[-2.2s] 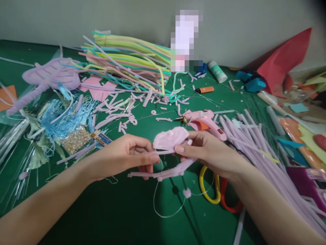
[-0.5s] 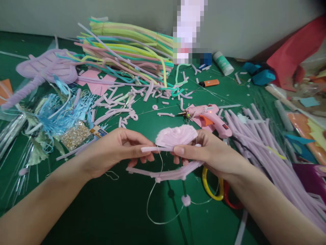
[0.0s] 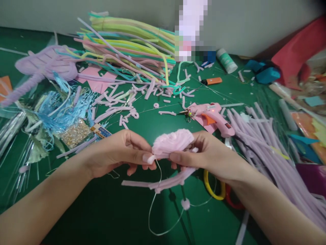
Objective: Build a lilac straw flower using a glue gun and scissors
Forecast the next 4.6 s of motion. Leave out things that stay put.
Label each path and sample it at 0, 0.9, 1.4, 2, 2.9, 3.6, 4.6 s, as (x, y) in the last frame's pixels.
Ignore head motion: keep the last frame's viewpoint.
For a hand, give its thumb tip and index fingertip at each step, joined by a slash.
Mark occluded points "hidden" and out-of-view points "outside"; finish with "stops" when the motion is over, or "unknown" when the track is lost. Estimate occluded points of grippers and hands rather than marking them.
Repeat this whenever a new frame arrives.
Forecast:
lilac pipe-cleaner flower on wire stem: (173, 144) (160, 146) (154, 146) (154, 146) (152, 144) stops
pink hot glue gun: (211, 114) (211, 114) (211, 114) (231, 104) (213, 127) stops
left hand: (162, 163)/(156, 166) (163, 140)/(162, 142) (172, 149)/(155, 145) (173, 153)/(156, 146) (168, 153)/(155, 142) stops
right hand: (167, 165)/(165, 158) (173, 165)/(165, 157) (216, 121)/(229, 125) (218, 117)/(235, 114) (202, 136)/(224, 148) (200, 137)/(221, 147) (203, 137)/(225, 148)

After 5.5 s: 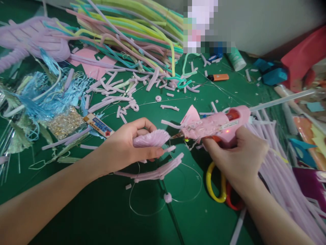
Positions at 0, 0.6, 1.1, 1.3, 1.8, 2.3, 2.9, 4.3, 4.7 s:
lilac pipe-cleaner flower on wire stem: (152, 140) (152, 140) (152, 140) (152, 143) (154, 145) (156, 148) (157, 150) stops
pink hot glue gun: (220, 125) (220, 125) (224, 105) (224, 106) (222, 108) stops
left hand: (170, 151)/(155, 139) (171, 150)/(155, 139) (175, 150)/(156, 139) (171, 155)/(160, 137) (166, 156)/(162, 140) (165, 156)/(163, 144) (159, 162)/(170, 143) (159, 163)/(166, 151) (157, 162)/(164, 151)
right hand: (205, 136)/(228, 149) (206, 135)/(230, 150) (214, 113)/(237, 123) (217, 110)/(234, 108) (173, 152)/(182, 160) (175, 150)/(179, 159) (177, 151)/(178, 158) (172, 153)/(172, 169) (168, 157)/(167, 165)

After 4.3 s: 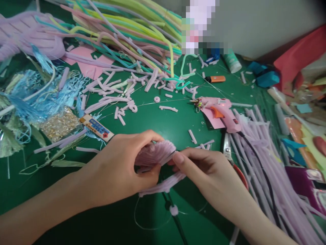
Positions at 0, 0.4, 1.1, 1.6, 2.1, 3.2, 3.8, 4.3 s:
lilac pipe-cleaner flower on wire stem: (156, 154) (156, 154) (155, 158) (154, 156) (153, 155) (154, 150) (159, 142) (169, 137)
left hand: (159, 166)/(165, 153) (157, 164)/(164, 153) (164, 169)/(168, 158) (165, 169)/(167, 160) (163, 168)/(171, 155) (170, 162)/(169, 142) (167, 144)/(165, 138) (182, 135)/(173, 115)
right hand: (172, 155)/(172, 171) (168, 159)/(167, 167) (163, 166)/(171, 169) (169, 161)/(171, 165) (166, 159)/(170, 161) (167, 151)/(173, 160) (180, 140)/(173, 155) (167, 154)/(163, 123)

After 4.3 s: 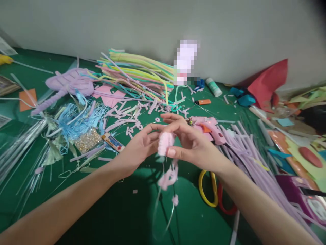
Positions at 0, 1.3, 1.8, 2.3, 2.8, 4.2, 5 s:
lilac pipe-cleaner flower on wire stem: (165, 146) (160, 142) (158, 146) (157, 147) (160, 147) stops
left hand: (173, 144)/(168, 131) (158, 149)/(153, 152) (161, 161)/(162, 154) (161, 156)/(158, 161) (158, 147)/(153, 151) (157, 154)/(155, 148) (160, 146)/(162, 142)
right hand: (163, 155)/(160, 137) (157, 137)/(160, 139) (156, 139)/(157, 141) (153, 142)/(157, 144) (165, 159)/(153, 143) (167, 153)/(155, 143) (175, 154)/(176, 154)

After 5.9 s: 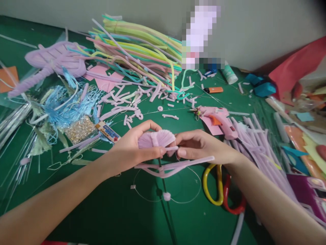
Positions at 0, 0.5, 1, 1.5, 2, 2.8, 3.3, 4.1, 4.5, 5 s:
lilac pipe-cleaner flower on wire stem: (157, 140) (158, 143) (157, 144) (153, 144) (151, 142) (149, 139) (149, 138) (149, 140) (148, 140) (154, 130)
left hand: (169, 151)/(160, 139) (174, 154)/(166, 148) (174, 157)/(163, 153) (172, 156)/(164, 153) (169, 147)/(162, 148) (167, 145)/(164, 146) (167, 146)/(163, 146) (166, 149)/(161, 148) (166, 148)/(161, 149) (165, 137)/(159, 120)
right hand: (175, 155)/(171, 153) (171, 159)/(183, 152) (174, 152)/(176, 149) (172, 145)/(172, 152) (166, 151)/(170, 147) (167, 137)/(172, 129) (171, 142)/(169, 145) (168, 148)/(168, 148) (167, 144)/(164, 148) (173, 139)/(167, 137)

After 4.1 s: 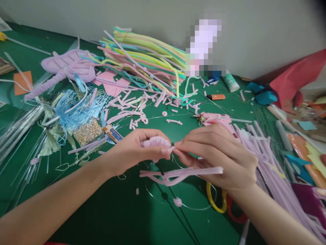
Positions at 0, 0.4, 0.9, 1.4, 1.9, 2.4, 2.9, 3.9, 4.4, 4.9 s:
lilac pipe-cleaner flower on wire stem: (156, 144) (156, 144) (162, 135) (166, 119) (190, 143) (229, 157) (181, 141) (161, 142) (161, 143) (163, 144)
pink hot glue gun: (219, 120) (219, 120) (219, 120) (219, 120) (219, 120) (219, 120) (219, 120) (219, 119) (236, 125) (227, 129)
left hand: (173, 153)/(168, 152) (173, 153)/(168, 153) (171, 141)/(165, 124) (160, 116)/(168, 118) (157, 123)/(171, 136) (138, 105)/(165, 121) (178, 154)/(175, 129) (171, 136)/(166, 138) (169, 138)/(167, 141) (168, 138)/(170, 140)
right hand: (175, 153)/(175, 152) (174, 149)/(172, 152) (180, 143)/(176, 142) (169, 107)/(161, 103) (190, 131)/(189, 135) (238, 144)/(232, 153) (198, 141)/(187, 142) (209, 125)/(222, 126) (223, 134)/(239, 138) (216, 139)/(232, 146)

